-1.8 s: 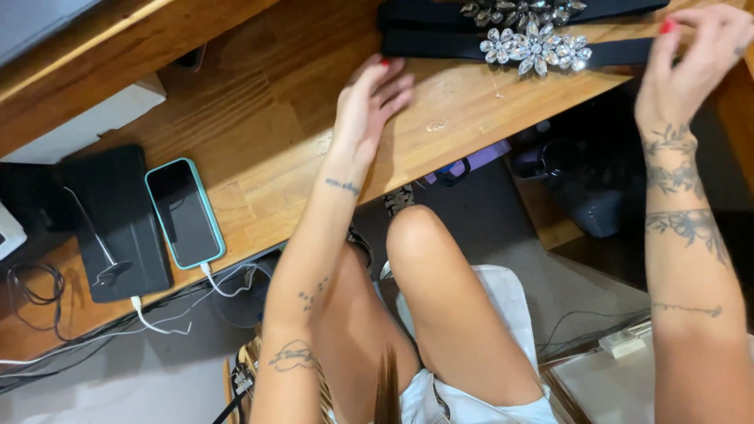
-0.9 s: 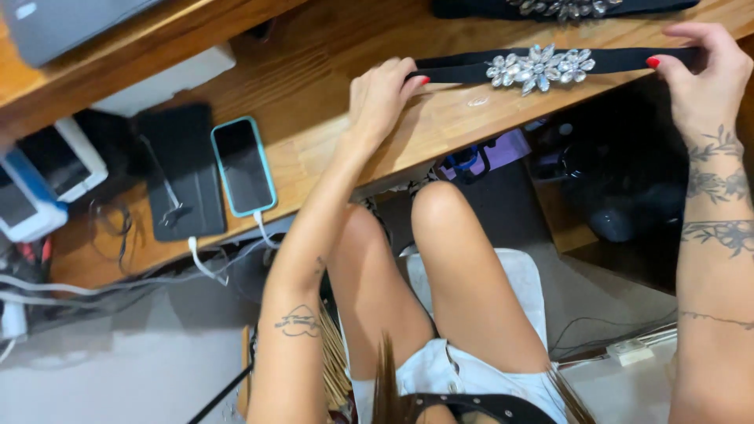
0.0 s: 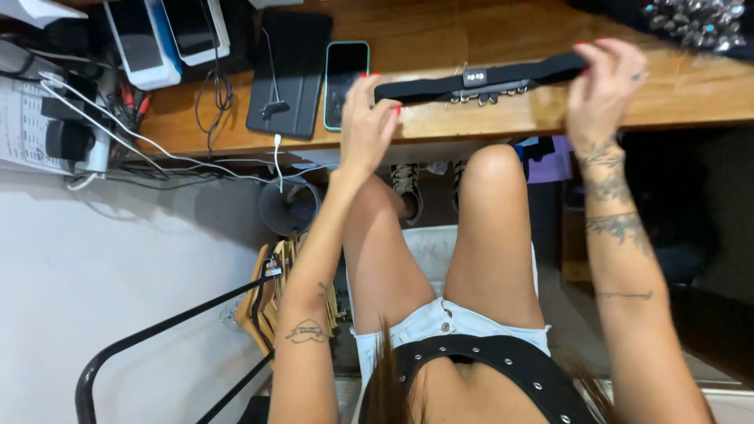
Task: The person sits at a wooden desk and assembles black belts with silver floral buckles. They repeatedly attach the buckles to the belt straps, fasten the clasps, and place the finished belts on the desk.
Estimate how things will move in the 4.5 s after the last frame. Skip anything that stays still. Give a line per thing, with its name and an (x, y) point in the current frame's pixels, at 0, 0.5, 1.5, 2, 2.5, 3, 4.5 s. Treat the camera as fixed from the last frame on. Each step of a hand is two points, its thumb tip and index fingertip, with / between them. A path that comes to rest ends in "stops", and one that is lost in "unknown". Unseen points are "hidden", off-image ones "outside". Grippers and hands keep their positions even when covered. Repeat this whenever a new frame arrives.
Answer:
black belt with silver flower buckle: (485, 87) (474, 79) (486, 75) (488, 73) stops
left hand: (397, 108)/(397, 105) (466, 78)/(462, 62) (462, 50)/(465, 68) (452, 56)/(459, 73) (455, 33)/(450, 43) (460, 36)/(471, 32) (476, 42)/(477, 31)
right hand: (582, 78)/(575, 47) (467, 78)/(469, 57) (471, 50)/(464, 46) (508, 31)/(475, 41) (491, 33)/(483, 22) (483, 31)/(478, 19) (485, 35)/(484, 26)

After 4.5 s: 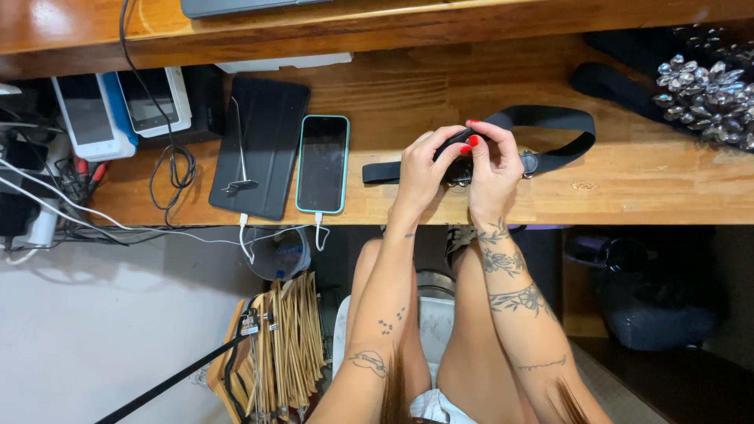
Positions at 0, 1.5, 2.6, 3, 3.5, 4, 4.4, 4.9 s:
black belt with silver flower buckle: (485, 166) (474, 169) (493, 170) (468, 126) (410, 90) stops
black belt with dark crystal buckle: (709, 113) (709, 113) (709, 113) (709, 113) (709, 113) (709, 113) (709, 113) (671, 126)
left hand: (466, 141)/(467, 127) (466, 150)/(470, 136) (375, 176)/(387, 160) (320, 130)/(329, 122) (285, 90)/(287, 87) (385, 116)/(389, 112) (591, 75)/(579, 62) (553, 105)/(545, 99)
right hand: (475, 132)/(474, 123) (477, 138)/(485, 131) (587, 155)/(571, 133) (557, 91)/(580, 111) (483, 67)/(499, 76) (547, 184)/(545, 180) outside outside

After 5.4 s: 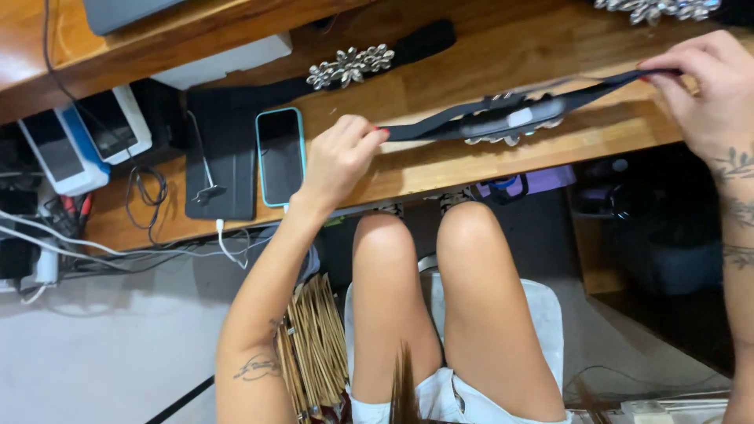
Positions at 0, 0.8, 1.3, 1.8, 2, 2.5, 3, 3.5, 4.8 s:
black belt with dark crystal buckle: (515, 119) (423, 140) (414, 134) (394, 130) (395, 123) (407, 122) (408, 123) (410, 123) (404, 134)
left hand: (376, 130)/(378, 137) (403, 137)/(392, 117) (395, 96)/(393, 95) (375, 93)/(394, 104) (380, 94)/(394, 122) (397, 95)/(407, 129) (394, 94)/(404, 121) (410, 105)/(399, 126) (378, 101)/(376, 94)
right hand: (641, 70)/(643, 62) (414, 145)/(411, 117) (409, 129)/(405, 107) (362, 116)/(368, 85) (370, 116)/(384, 88) (411, 97)/(405, 96) (414, 91)/(405, 96) (419, 89)/(412, 76) (430, 86)/(430, 72)

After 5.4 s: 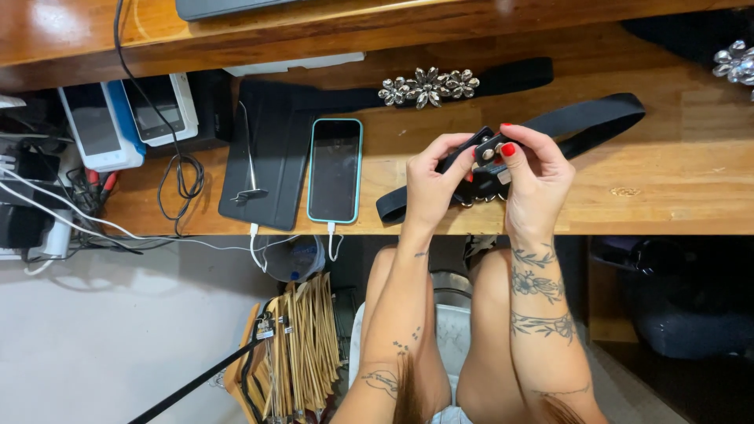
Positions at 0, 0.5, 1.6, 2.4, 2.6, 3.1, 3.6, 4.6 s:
black belt with dark crystal buckle: (492, 177) (487, 177) (485, 174) (482, 177) (481, 177) (479, 179) (501, 180) (413, 200)
left hand: (478, 149)/(482, 138) (470, 149)/(479, 138) (490, 159)/(482, 146) (474, 156)/(473, 144) (474, 157)/(473, 149) (473, 158)/(472, 145) (435, 217)/(422, 216) (203, 183)/(199, 162)
right hand: (500, 138)/(506, 123) (489, 143)/(493, 128) (506, 142)/(507, 129) (476, 147)/(472, 144) (475, 148)/(468, 150) (478, 147)/(479, 149) (560, 136)/(582, 152) (495, 211)/(494, 206)

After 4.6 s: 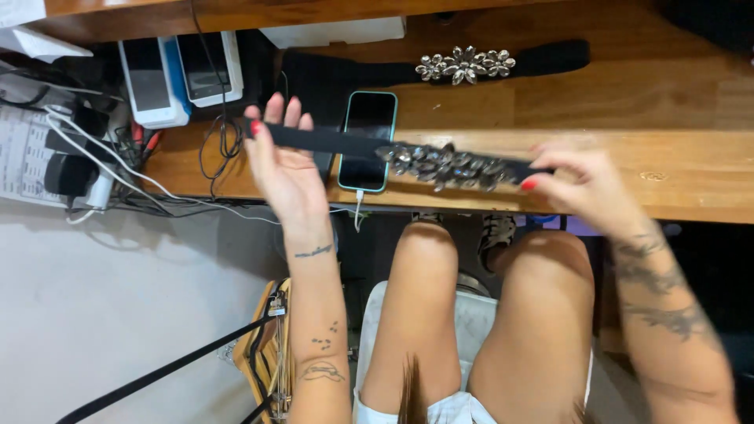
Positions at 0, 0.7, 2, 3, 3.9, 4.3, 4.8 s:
black belt with dark crystal buckle: (448, 165) (492, 105) (483, 74) stops
black belt with clear crystal buckle: outside outside outside outside (630, 130) (619, 125) (601, 117)
left hand: (256, 129)/(253, 110) (346, 113)/(342, 126) (513, 141)/(513, 115) (620, 160)/(642, 151) (608, 149)/(594, 129) (600, 149)/(592, 127) (531, 127)/(559, 132)
right hand: (526, 182)/(526, 177) (554, 92)/(554, 83) outside outside (613, 156)/(623, 118) (612, 143)/(619, 119) (553, 138)/(552, 107)

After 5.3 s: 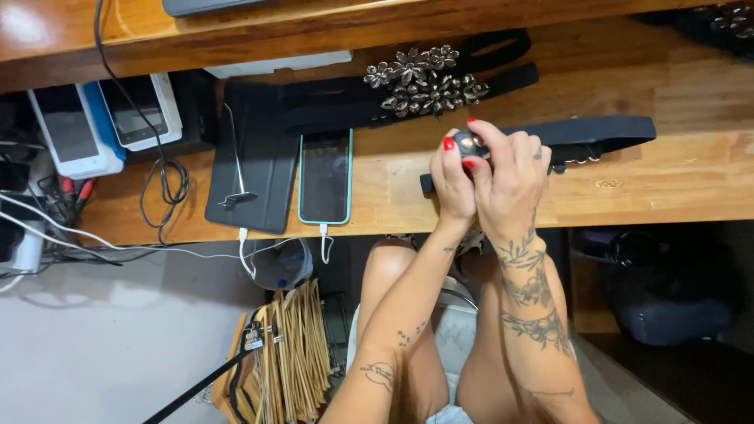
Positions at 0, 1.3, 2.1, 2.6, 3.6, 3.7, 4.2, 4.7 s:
left hand: (443, 141)/(473, 155) (481, 152)/(484, 156) (490, 164)/(495, 172) (494, 167)/(495, 176) (479, 152)/(488, 169) (490, 161)/(491, 177) (493, 150)/(487, 141) (479, 143)/(475, 147)
right hand: (467, 161)/(470, 122) (504, 135)/(482, 134) (546, 147)/(503, 149) (549, 137)/(496, 153) (494, 150)/(472, 134) (519, 147)/(491, 138) (601, 140)/(597, 111) (540, 132)/(576, 106)

